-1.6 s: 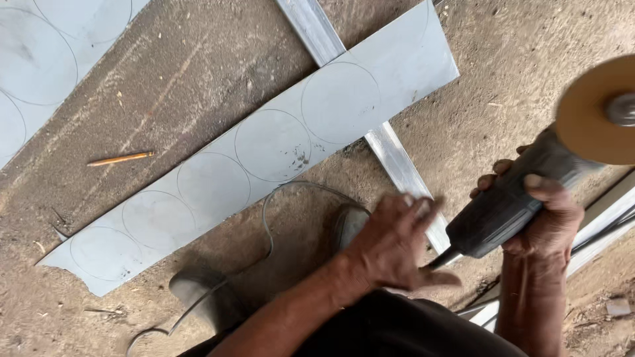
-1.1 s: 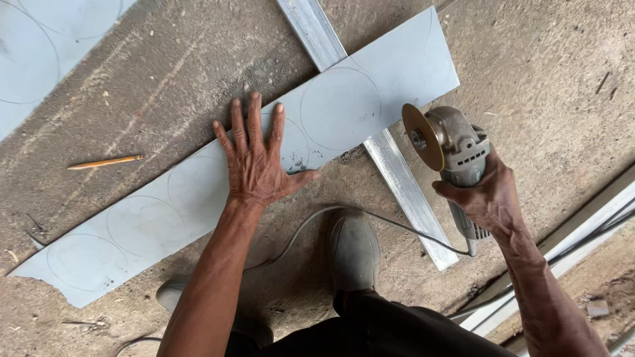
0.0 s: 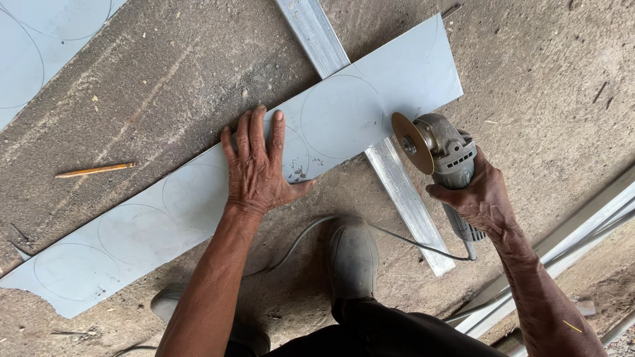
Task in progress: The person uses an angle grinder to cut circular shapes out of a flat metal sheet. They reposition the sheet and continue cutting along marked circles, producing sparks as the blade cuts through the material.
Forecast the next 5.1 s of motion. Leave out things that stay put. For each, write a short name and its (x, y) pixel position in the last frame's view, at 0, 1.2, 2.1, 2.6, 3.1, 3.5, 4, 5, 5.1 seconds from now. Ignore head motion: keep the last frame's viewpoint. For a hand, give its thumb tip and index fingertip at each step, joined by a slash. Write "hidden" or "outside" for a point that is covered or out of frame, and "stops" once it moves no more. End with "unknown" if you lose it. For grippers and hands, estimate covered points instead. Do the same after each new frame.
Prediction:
grey angle grinder: (449, 164) (448, 166) (451, 164) (451, 161) (451, 157) (451, 157) (449, 151) (448, 143) (449, 143)
right hand: (430, 192)/(453, 152) (428, 196)/(446, 162) (431, 193)/(450, 159) (433, 193)/(450, 150) (457, 168)/(454, 145) (429, 189)/(447, 153) (429, 185)/(447, 149) (424, 178)/(442, 147) (425, 178)/(442, 150)

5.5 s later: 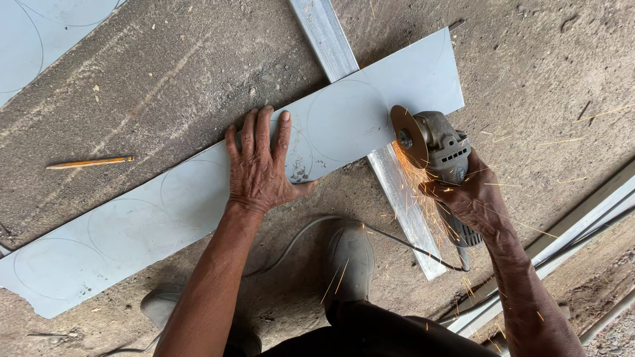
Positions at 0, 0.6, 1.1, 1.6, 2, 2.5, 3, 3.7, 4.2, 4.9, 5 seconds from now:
grey angle grinder: (446, 160) (444, 158) (444, 154) (446, 149) (444, 152) (445, 146) (444, 144) (444, 135) (445, 138) (445, 132) (445, 130)
right hand: (432, 182)/(443, 152) (423, 189)/(440, 156) (423, 189)/(441, 145) (438, 168)/(444, 136) (422, 183)/(439, 147) (422, 178)/(439, 140) (421, 176)/(438, 134) (420, 170)/(437, 136) (419, 173)/(439, 138) (418, 167)/(434, 137) (417, 164)/(434, 133)

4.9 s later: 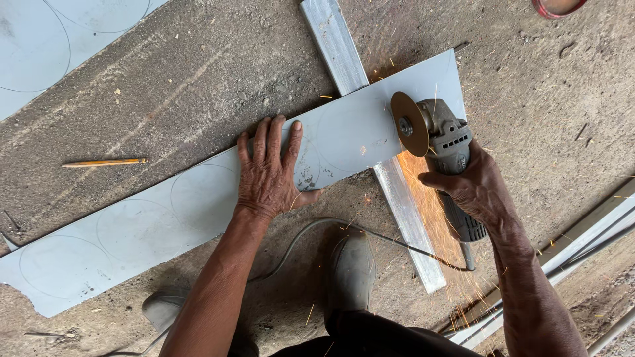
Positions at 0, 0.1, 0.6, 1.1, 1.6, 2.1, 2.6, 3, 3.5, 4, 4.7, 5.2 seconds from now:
grey angle grinder: (449, 149) (449, 147) (446, 147) (445, 146) (447, 140) (447, 134) (446, 131) (445, 139) (446, 127) (446, 128) (445, 124) (445, 121)
right hand: (422, 181)/(438, 153) (421, 179)/(438, 149) (421, 180)/(437, 150) (421, 180)/(439, 149) (421, 176)/(441, 142) (420, 170)/(438, 135) (419, 167)/(437, 138) (420, 173)/(440, 142) (420, 164)/(439, 132) (420, 165)/(441, 134) (418, 161)/(437, 131) (419, 160)/(436, 131)

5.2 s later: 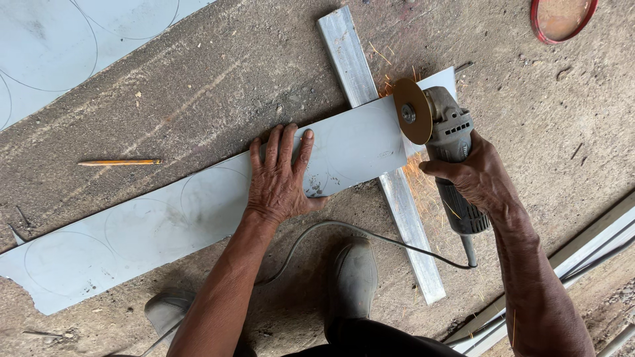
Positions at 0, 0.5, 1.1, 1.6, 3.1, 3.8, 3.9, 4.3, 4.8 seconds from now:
grey angle grinder: (449, 137) (451, 138) (495, 177) (455, 193) (447, 198) (451, 195) (451, 194) (452, 197) (451, 199)
narrow metal strip marked with circles: (261, 187) (257, 190) (283, 171) (282, 168) (293, 163) stops
left hand: (325, 202)/(307, 135) (323, 201)/(306, 135) (364, 185)/(338, 107) (322, 195)/(308, 126) (334, 188)/(325, 122) stops
right hand: (423, 172)/(440, 145) (428, 172)/(444, 151) (467, 201)/(478, 182) (430, 212)/(444, 197) (426, 221)/(446, 191) (427, 218)/(443, 191) (427, 219)/(444, 191) (429, 221)/(448, 190) (433, 222)/(447, 187)

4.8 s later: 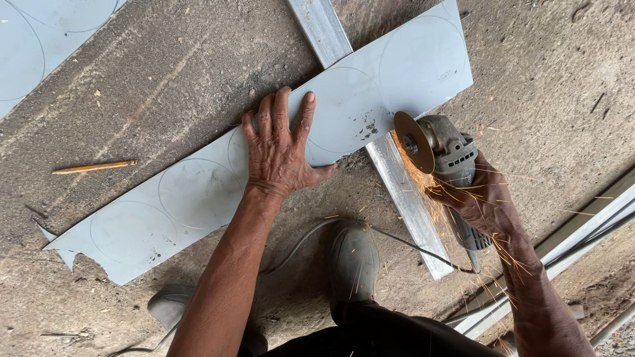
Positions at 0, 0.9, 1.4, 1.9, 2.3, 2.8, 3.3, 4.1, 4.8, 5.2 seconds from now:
grey angle grinder: (451, 169) (452, 165) (451, 163) (451, 160) (450, 154) (450, 154) (451, 149) (451, 143) stops
right hand: (433, 194)/(448, 155) (432, 194)/(451, 153) (441, 185)/(450, 147) (434, 189)/(450, 145) (469, 167)/(452, 141) (440, 177)/(449, 139) (435, 177)/(446, 139) (432, 173)/(445, 140) (430, 182)/(445, 136) (428, 177)/(444, 139)

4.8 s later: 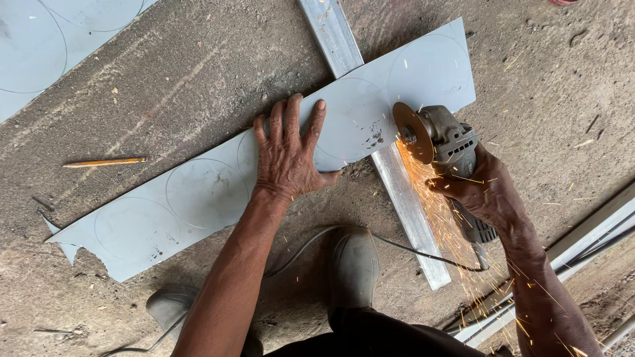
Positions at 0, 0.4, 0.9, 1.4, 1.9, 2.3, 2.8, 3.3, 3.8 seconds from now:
grey angle grinder: (451, 157) (450, 156) (450, 153) (450, 154) (449, 153) (450, 148) (449, 148) (448, 147) (448, 142)
right hand: (431, 193)/(448, 150) (430, 189)/(446, 153) (429, 185)/(448, 152) (428, 185)/(446, 145) (428, 186)/(448, 148) (427, 181)/(446, 140) (426, 184)/(441, 148) (424, 178)/(443, 146) (423, 176)/(443, 142)

